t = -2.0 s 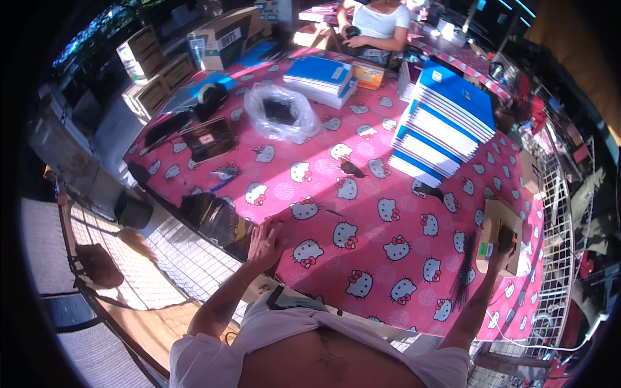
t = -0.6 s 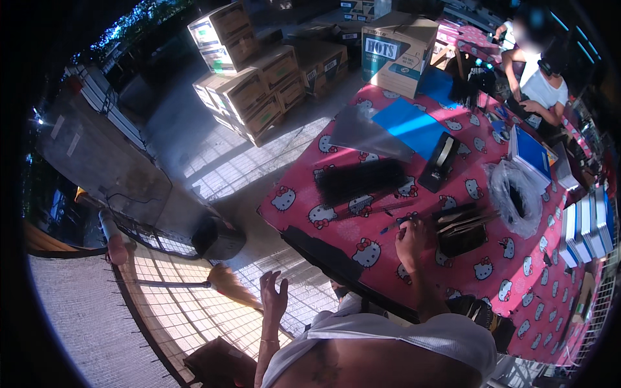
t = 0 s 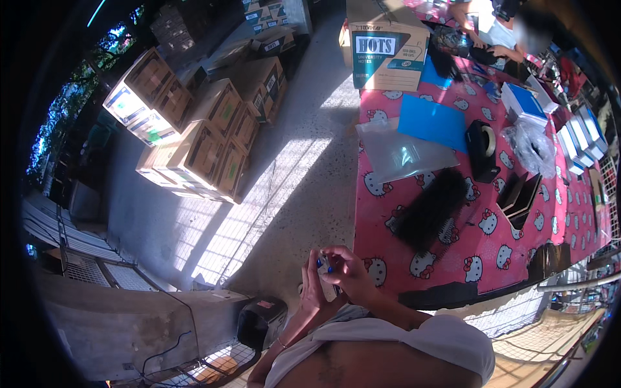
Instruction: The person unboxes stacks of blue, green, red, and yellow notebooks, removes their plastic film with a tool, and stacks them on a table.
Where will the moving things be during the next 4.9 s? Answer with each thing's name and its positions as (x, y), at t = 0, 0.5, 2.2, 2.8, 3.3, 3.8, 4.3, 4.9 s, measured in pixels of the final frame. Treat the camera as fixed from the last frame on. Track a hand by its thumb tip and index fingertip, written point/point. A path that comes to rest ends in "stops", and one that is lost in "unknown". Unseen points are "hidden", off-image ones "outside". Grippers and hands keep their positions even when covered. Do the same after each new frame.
blue-handled cutting pliers: (325, 267) (265, 189) (350, 12) outside (395, 22) (366, 14) (369, 7) (371, 22)
HOTS cardboard box: (388, 48) (388, 48) (389, 28) (382, 9) (387, 29) (387, 25) (387, 17) (391, 29)
left hand: (345, 290)/(314, 250) (272, 198)/(273, 180) (349, 5)/(356, 12) outside outside outside/(369, 3) outside outside
right hand: (324, 275)/(323, 250) (313, 172)/(319, 164) (459, 60)/(448, 58) outside (403, 9)/(401, 9) outside/(397, 9) (411, 5)/(421, 3) (445, 36)/(452, 43)

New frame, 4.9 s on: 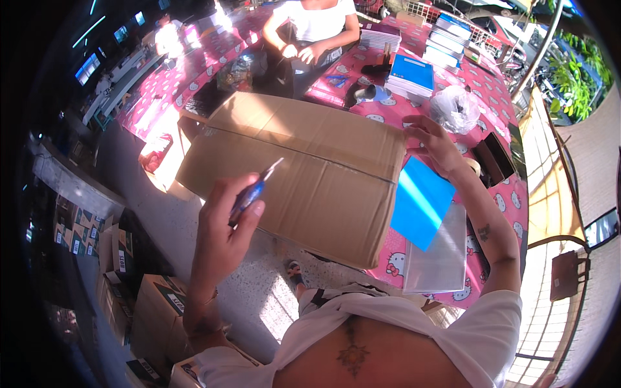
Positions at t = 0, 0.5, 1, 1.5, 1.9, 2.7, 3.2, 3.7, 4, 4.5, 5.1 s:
blue-handled cutting pliers: (252, 191) (316, 203) (376, 214) (306, 163) (260, 130) (222, 218) (260, 223) (205, 187) (230, 165) hidden hidden
HOTS cardboard box: (296, 175) (305, 172) (314, 183) (302, 184) (313, 168) (301, 179) (291, 178) (303, 190) (308, 188) (291, 160) (298, 163)
clear plastic film sheet: hidden hidden hidden hidden (278, 133) (278, 133) (278, 133) (278, 133) (278, 133) (278, 133) (308, 146)
left hand: (254, 202)/(252, 178) (388, 212)/(391, 188) (384, 232)/(383, 211) (185, 157)/(176, 146) (261, 147)/(254, 122) (229, 235)/(224, 200) (270, 225)/(247, 219) (222, 203)/(196, 175) (223, 184)/(215, 157) (162, 133)/(156, 111) (176, 125)/(171, 108)
right hand: (407, 129)/(403, 123) (404, 129)/(393, 128) (407, 120)/(390, 118) (423, 105)/(407, 101) (405, 91)/(419, 77) (360, 327)/(312, 323) (308, 210)/(304, 192) (447, 163)/(444, 166) (403, 214)/(404, 189) (299, 136)/(299, 118) (332, 114)/(337, 99)

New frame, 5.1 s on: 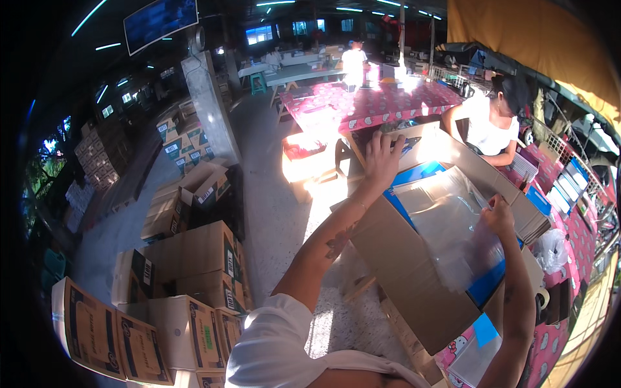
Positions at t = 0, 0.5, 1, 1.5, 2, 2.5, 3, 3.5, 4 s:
blue-handled cutting pliers: hidden (395, 144) (498, 380) (477, 351) (477, 343) (478, 350) stops
HOTS cardboard box: (441, 233) (430, 241) (450, 251) stops
clear plastic film sheet: (451, 225) (589, 230) (486, 335) (482, 335) (477, 347) (474, 352) stops
loose blue cover sheet: (485, 330) (485, 330) (485, 330) (485, 330) (485, 330) (500, 300) (487, 274) (533, 277) hidden
stack of blue notebooks: (477, 272) (477, 272) (477, 272) (477, 272) (477, 272) (477, 272) (477, 272) (477, 272) (468, 250)
left hand: (395, 150)/(401, 137) (386, 155)/(394, 132) outside/(505, 362) (474, 358)/(479, 344) (470, 352)/(476, 337) (454, 352)/(462, 336) (426, 368)/(431, 355) outside/(493, 367) (471, 286)/(482, 261)
right hand: (485, 211)/(492, 202) (606, 277)/(608, 272) (494, 351)/(498, 346) (489, 346)/(498, 340) (483, 365)/(494, 358) (495, 301)/(501, 295) (470, 273)/(484, 259) (565, 242)/(563, 238) (485, 220)/(494, 213)

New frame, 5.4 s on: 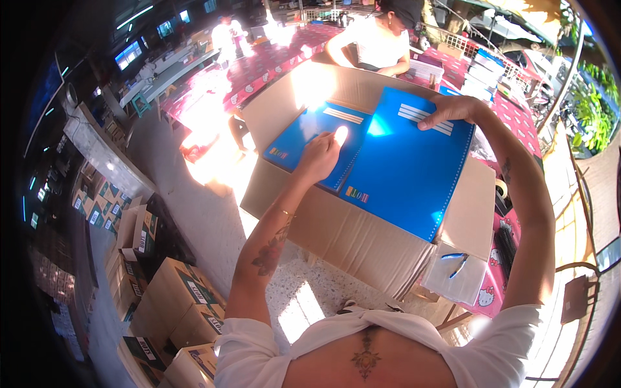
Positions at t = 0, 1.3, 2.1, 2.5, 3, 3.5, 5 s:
stack of blue notebooks: (412, 160) (307, 78) (222, 135) (301, 122) (536, 105) (551, 117) (518, 175)
dark slotted holder box: (520, 185) (520, 185) (520, 185) (520, 185) (520, 185) (520, 193) (529, 226)
left hand: (336, 136)/(338, 143) (274, 119)/(246, 87) (182, 196)/(187, 151) (227, 198)/(209, 143) (514, 110)/(477, 77) (533, 112)/(522, 103) (516, 147)/(507, 148)
right hand: (421, 129)/(414, 117) (559, 61)/(551, 36) (407, 151)/(408, 135) (498, 115)/(480, 90) (523, 162)/(530, 152) (527, 205)/(528, 195) (531, 248)/(536, 238)

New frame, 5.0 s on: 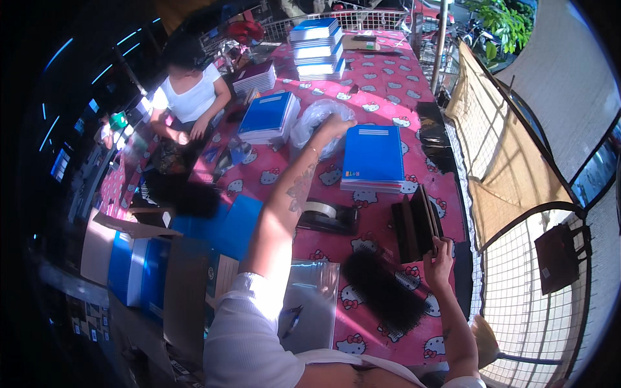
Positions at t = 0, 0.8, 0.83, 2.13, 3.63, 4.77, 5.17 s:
stack of blue notebooks: hidden (132, 251) (132, 253) (122, 249) outside (488, 201) (402, 135)
left hand: (357, 121)/(347, 128) (141, 263)/(120, 232) (142, 263)/(121, 232) (130, 242)/(126, 230) (385, 383)/(424, 359) (461, 234)/(434, 220) (382, 164)/(367, 160)
right hand: (433, 253)/(437, 238) (152, 294)/(147, 273) (153, 295)/(149, 272) (133, 255)/(143, 248) outside (535, 180)/(515, 170) (441, 101)/(427, 106)

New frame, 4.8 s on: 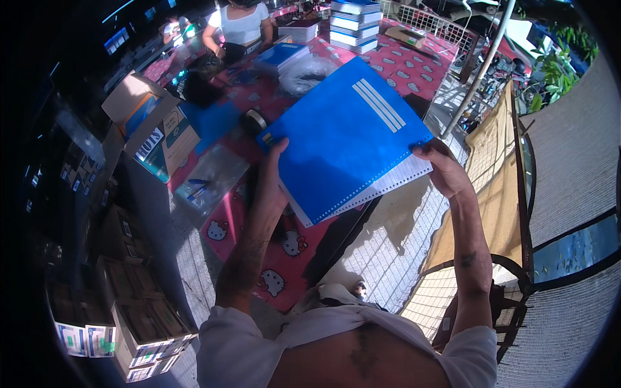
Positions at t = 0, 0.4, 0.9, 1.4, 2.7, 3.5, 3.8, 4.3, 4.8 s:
stack of blue notebooks: (344, 141) (326, 81) (320, 104) (323, 96) (327, 98) stops
dark slotted holder box: (326, 169) (326, 169) (326, 169) (345, 165) (392, 116) stops
single blue notebook: hidden hidden hidden hidden (364, 108) (360, 114) (351, 140) (359, 135) (377, 113)
left hand: (285, 138)/(294, 136) (285, 88)/(287, 89) (295, 107)/(278, 118) (350, 157)/(334, 152) (368, 93)/(366, 85) (364, 103)/(361, 96) (360, 136)/(339, 116) (297, 181)/(285, 183) (299, 165)/(290, 161)
right hand: (417, 149)/(407, 138) (371, 67)/(363, 71) (349, 91)/(347, 97) (353, 106)/(343, 94) (365, 124)/(360, 120) (364, 130)/(357, 126) (365, 135)/(352, 124) (377, 128)/(372, 119) (370, 132)/(360, 119)

